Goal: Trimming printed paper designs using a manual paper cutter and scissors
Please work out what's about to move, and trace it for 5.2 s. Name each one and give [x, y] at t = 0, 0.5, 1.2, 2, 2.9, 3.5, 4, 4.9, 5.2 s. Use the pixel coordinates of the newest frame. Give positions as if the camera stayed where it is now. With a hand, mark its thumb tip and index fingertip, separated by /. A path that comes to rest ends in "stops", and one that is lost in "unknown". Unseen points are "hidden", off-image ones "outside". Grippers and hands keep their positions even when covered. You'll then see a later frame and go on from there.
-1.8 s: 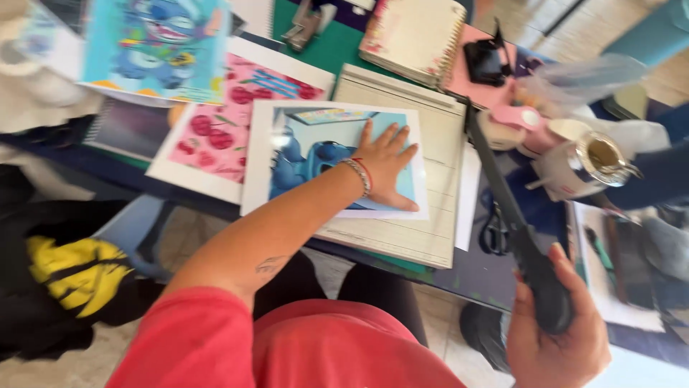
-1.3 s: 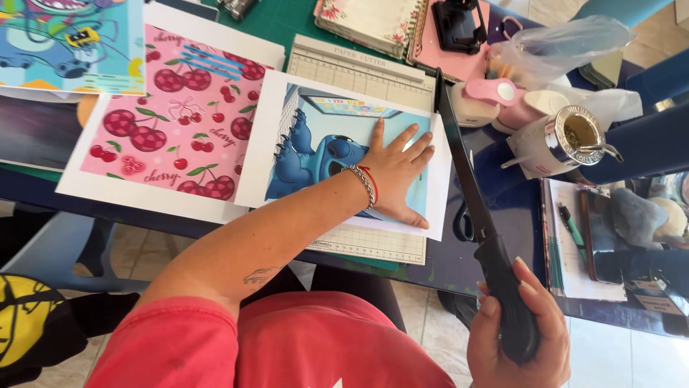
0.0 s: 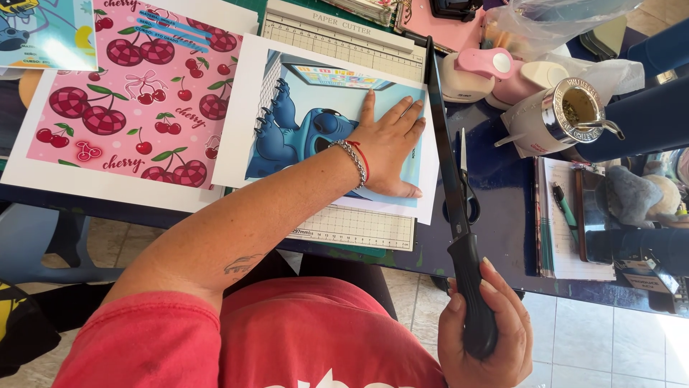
black paper cutter blade arm: [456, 207] [455, 207] [455, 205] [454, 205] [439, 207] [433, 191] stops
left hand: [422, 195]/[424, 120] [420, 196]/[423, 119] [417, 199]/[421, 118] [416, 200]/[421, 119] [406, 211]/[417, 118] [411, 210]/[420, 116] stops
right hand: [458, 291]/[483, 289] [458, 290]/[482, 291] [456, 290]/[480, 289] [455, 291]/[480, 288] [419, 310]/[451, 298] [420, 299]/[443, 257] [418, 297]/[440, 259] stops

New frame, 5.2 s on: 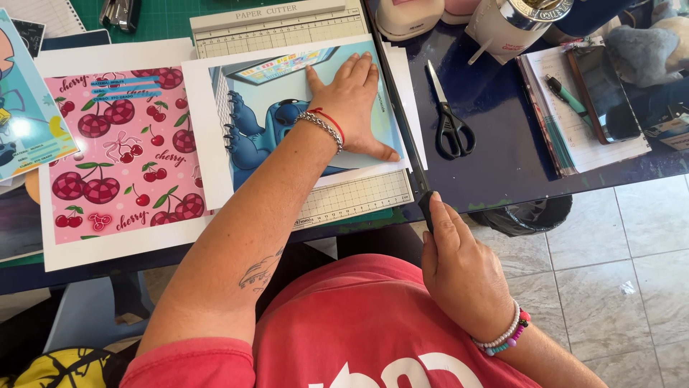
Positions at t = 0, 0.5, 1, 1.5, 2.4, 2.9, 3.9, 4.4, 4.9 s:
light blue Stitch print with white border: [299, 122] [301, 122] [295, 119] [298, 124] [291, 124] [288, 121] [267, 149] [318, 170] [308, 137]
black paper cutter blade arm: [407, 134] [405, 133] [404, 134] [411, 132] [407, 129] [406, 130] [419, 143] [433, 135] [434, 131]
left hand: [401, 163]/[375, 66] [400, 165]/[375, 65] [400, 164]/[376, 65] [397, 164]/[373, 68] [398, 166]/[375, 67] [400, 165]/[376, 67] [382, 144]/[344, 70] [297, 162]/[280, 126] [321, 151]/[320, 113]
right hand: [430, 239]/[436, 198] [429, 241]/[435, 198] [425, 242]/[433, 202] [439, 237]/[449, 199] [441, 231]/[441, 199] [436, 235]/[435, 207] [452, 239]/[460, 216] [464, 221]/[495, 180] [465, 219]/[495, 178]

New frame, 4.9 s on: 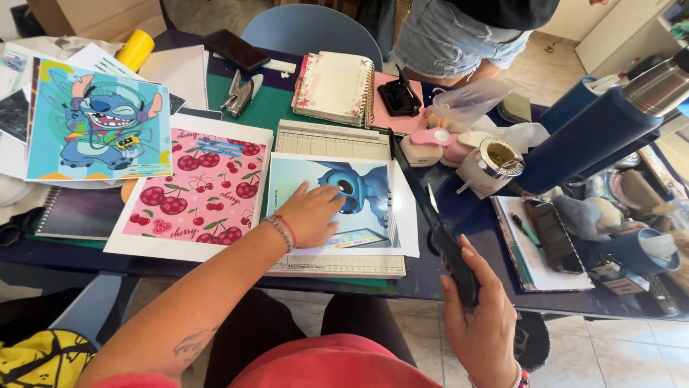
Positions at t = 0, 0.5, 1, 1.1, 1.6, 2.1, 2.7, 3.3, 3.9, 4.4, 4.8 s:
light blue Stitch print with white border: [340, 207] [332, 203] [331, 203] [331, 203] [331, 203] [317, 186] [338, 198] [337, 195] stops
left hand: [339, 227]/[346, 201] [409, 191]/[403, 174] [437, 234]/[441, 232] [418, 217]/[404, 205] [459, 275]/[456, 285] [378, 192]/[387, 174] [399, 227]/[390, 179] [399, 226]/[390, 179] [399, 225]/[390, 178] [398, 225]/[390, 178] [401, 231]/[389, 177]
right hand: [446, 283]/[468, 254] [450, 278]/[471, 249] [451, 274]/[470, 247] [451, 274]/[470, 247] [452, 274]/[471, 248] [449, 279]/[466, 254] [446, 281]/[464, 261] [440, 287]/[457, 270] [436, 292]/[455, 275] stops

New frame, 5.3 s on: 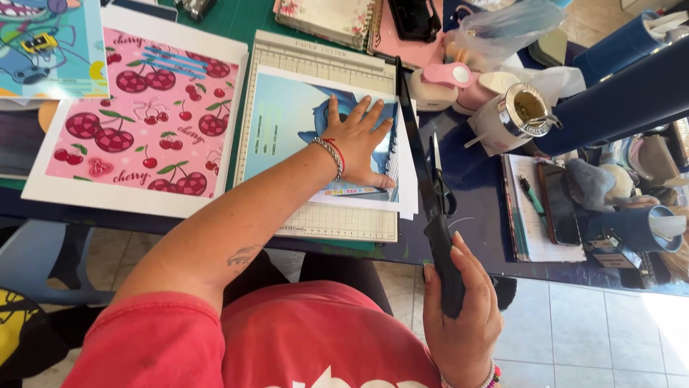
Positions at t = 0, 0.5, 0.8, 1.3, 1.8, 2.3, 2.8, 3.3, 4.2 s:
light blue Stitch print with white border: [324, 138] [326, 139] [330, 142] [334, 142] [335, 140] [331, 142] [287, 174] [338, 159] [349, 140]
black paper cutter blade arm: [427, 189] [427, 189] [417, 194] [412, 179] [405, 178] [417, 191] [448, 179] stops
left hand: [397, 187]/[391, 120] [396, 190]/[393, 119] [394, 195]/[394, 120] [395, 195]/[396, 119] [396, 194]/[396, 120] [396, 188]/[390, 118] [352, 150]/[350, 132] [386, 140]/[381, 103] [396, 131]/[393, 96]
right hand: [431, 269]/[455, 255] [429, 267]/[452, 254] [410, 280]/[437, 263] [404, 276]/[429, 237] [396, 284]/[414, 250] [416, 283]/[426, 251] [467, 264]/[508, 227] [468, 260]/[491, 230] [464, 259]/[484, 238]

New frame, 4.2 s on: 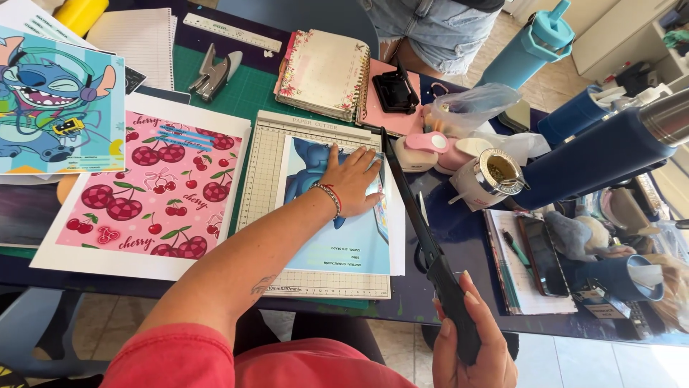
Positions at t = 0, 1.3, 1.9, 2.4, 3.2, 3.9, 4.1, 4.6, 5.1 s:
black paper cutter blade arm: [430, 244] [425, 243] [424, 242] [423, 241] [422, 243] [428, 244] [427, 244] [417, 248] [404, 242]
left hand: [384, 194]/[380, 162] [384, 198]/[384, 164] [384, 239]/[381, 169] [381, 246]/[379, 172] stops
right hand: [452, 321]/[469, 299] [452, 318]/[467, 300] [449, 324]/[469, 306] [448, 323]/[466, 305] [447, 323]/[466, 306] [453, 320]/[470, 304] [456, 318]/[473, 304] [431, 333]/[449, 321] [405, 339]/[432, 298]

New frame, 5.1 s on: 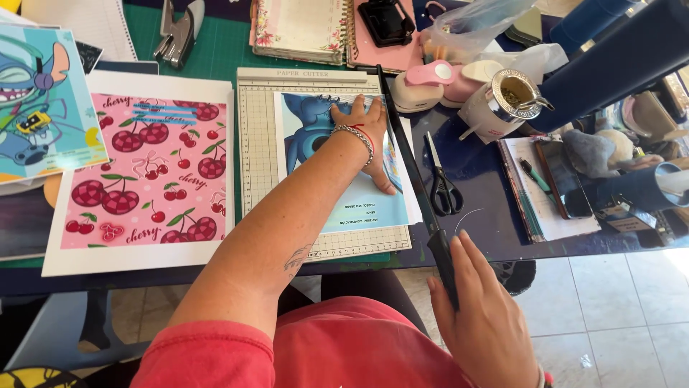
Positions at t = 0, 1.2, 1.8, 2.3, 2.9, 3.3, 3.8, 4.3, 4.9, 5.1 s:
light blue Stitch print with white border: [344, 162] [343, 165] [306, 197] [319, 193] [337, 174] [346, 160] stops
black paper cutter blade arm: [419, 189] [407, 178] [437, 196] [461, 182] [462, 183] [460, 181] stops
left hand: [395, 199]/[385, 108] [398, 199]/[387, 109] [357, 171]/[330, 129] [323, 239]/[307, 189] [390, 185]/[387, 125] [399, 159]/[385, 104] stops
right hand: [432, 285]/[455, 241] [416, 291]/[429, 254] [455, 286]/[470, 259] [493, 243]/[526, 215] [490, 250]/[518, 226] [488, 251]/[519, 227] [485, 251]/[517, 227] [481, 253]/[513, 229] stops

